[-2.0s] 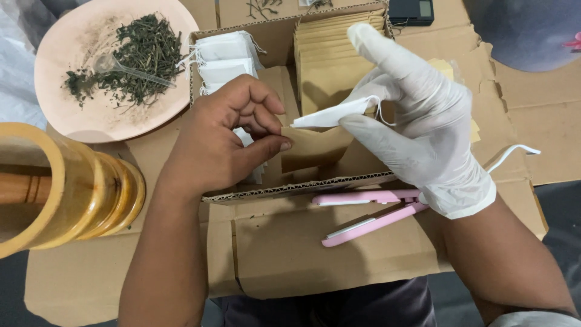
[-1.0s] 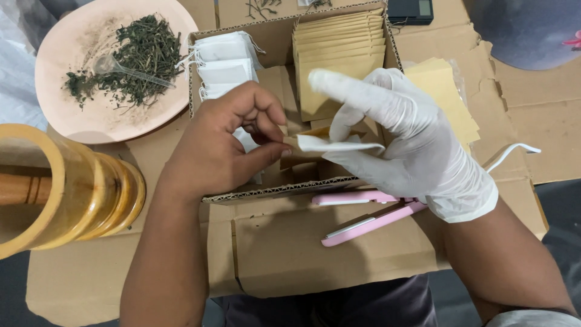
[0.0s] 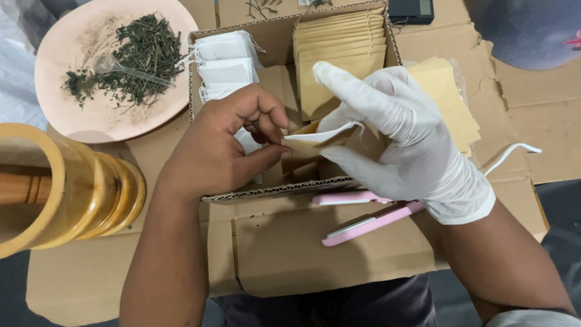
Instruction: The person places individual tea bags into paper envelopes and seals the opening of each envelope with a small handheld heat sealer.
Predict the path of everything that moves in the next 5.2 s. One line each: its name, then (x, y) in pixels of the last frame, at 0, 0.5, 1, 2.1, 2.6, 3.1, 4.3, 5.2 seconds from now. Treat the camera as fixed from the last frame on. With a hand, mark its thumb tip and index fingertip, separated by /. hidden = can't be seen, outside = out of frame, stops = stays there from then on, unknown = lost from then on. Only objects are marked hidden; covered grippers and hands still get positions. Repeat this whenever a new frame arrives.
white drawstring tea bag: (318, 137) (317, 134) (312, 141) (299, 129) hidden hidden hidden hidden
left hand: (286, 150)/(281, 131) (284, 149)/(282, 128) (281, 151)/(283, 132) (294, 153)/(287, 129) (298, 153)/(291, 140) (291, 153)/(286, 144) (306, 165)/(308, 143) (308, 158)/(318, 129)
right hand: (316, 145)/(324, 73) (316, 141)/(326, 76) (318, 146)/(316, 90) (325, 145)/(327, 86) (318, 156)/(321, 101) (333, 154)/(319, 100) (343, 131)/(333, 73) (327, 150)/(316, 86)

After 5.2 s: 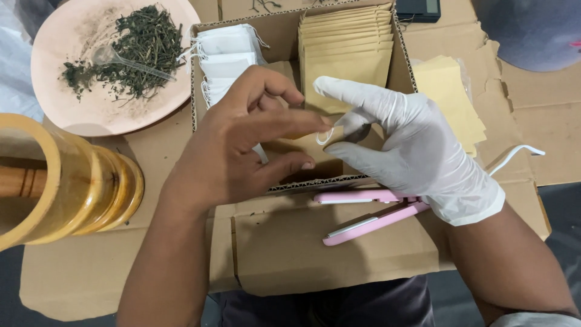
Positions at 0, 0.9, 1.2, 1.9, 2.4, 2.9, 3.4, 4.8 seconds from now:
brown paper envelope: (307, 151) (303, 146) (312, 145) (313, 146) (323, 144) (317, 146) (315, 145) (314, 141)
left hand: (314, 156)/(326, 126) (333, 156)/(287, 129) (311, 135)/(304, 140) (309, 159)/(302, 134) (315, 137)/(319, 138) (316, 162)/(304, 145) (319, 156)/(304, 125) (315, 147)/(302, 116)
right hand: (332, 148)/(323, 81) (336, 148)/(322, 90) (330, 154)/(327, 93) (336, 142)/(334, 75) (330, 147)/(327, 85) (335, 146)/(332, 84) (336, 140)/(333, 77) (337, 139)/(337, 74)

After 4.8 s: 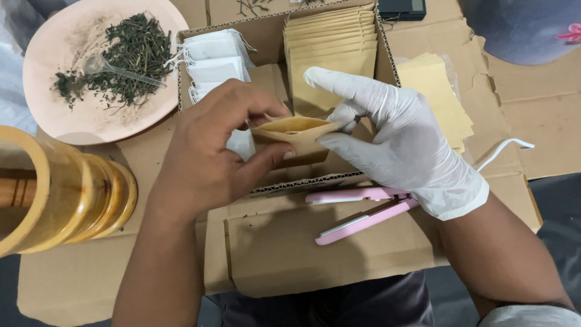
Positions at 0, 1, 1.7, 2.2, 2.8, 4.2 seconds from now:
left hand: (297, 147)/(282, 117) (295, 155)/(284, 150) (292, 148)/(284, 141) (297, 155)/(291, 133) (278, 127)/(267, 114) (276, 121)/(261, 120)
right hand: (320, 138)/(316, 75) (328, 111)/(344, 114) (350, 96)/(329, 112) (322, 135)/(322, 74) (324, 133)/(325, 71) (318, 124)/(317, 105)

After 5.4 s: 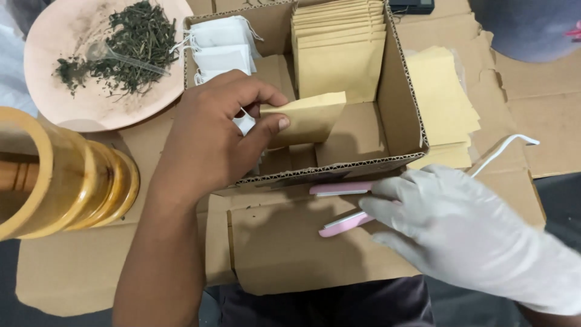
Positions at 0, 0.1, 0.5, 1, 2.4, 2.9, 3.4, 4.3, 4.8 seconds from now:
brown paper envelope: (304, 119) (303, 118) (296, 116) (302, 118) (293, 129) (297, 124) (301, 123) (299, 130) (302, 131)
pink handheld heat sealer: (368, 202) (368, 202) (384, 208) (492, 98) (348, 99) (349, 99) (352, 96) (347, 103) (350, 104)
left hand: (283, 118)/(282, 111) (283, 117)/(279, 110) (276, 117)/(276, 98) (282, 115)/(279, 100) (285, 120)/(276, 113) (280, 122)/(281, 108) (285, 122)/(280, 105) (289, 118)/(272, 124) (286, 127)/(276, 116)
right hand: (371, 232)/(367, 208) (371, 224)/(377, 205) (383, 223)/(392, 216) (393, 174)/(394, 134) (331, 119)/(335, 72) (350, 108)/(346, 72) (344, 105)/(345, 76) (343, 110)/(346, 84) (349, 112)/(344, 83)

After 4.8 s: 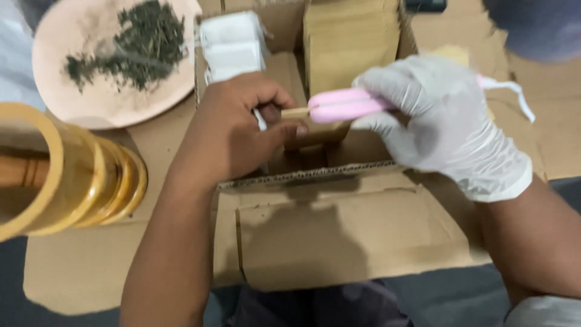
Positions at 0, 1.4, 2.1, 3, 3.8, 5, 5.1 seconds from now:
left hand: (300, 126)/(290, 114) (305, 173)/(297, 101) (297, 140)/(282, 125) (295, 141)/(281, 125) (295, 132)/(268, 138) (295, 141)/(263, 140) (295, 141)/(263, 140)
right hand: (367, 110)/(362, 81) (355, 117)/(357, 86) (357, 117)/(359, 86) (358, 114)/(360, 86) (362, 111)/(361, 83) stops

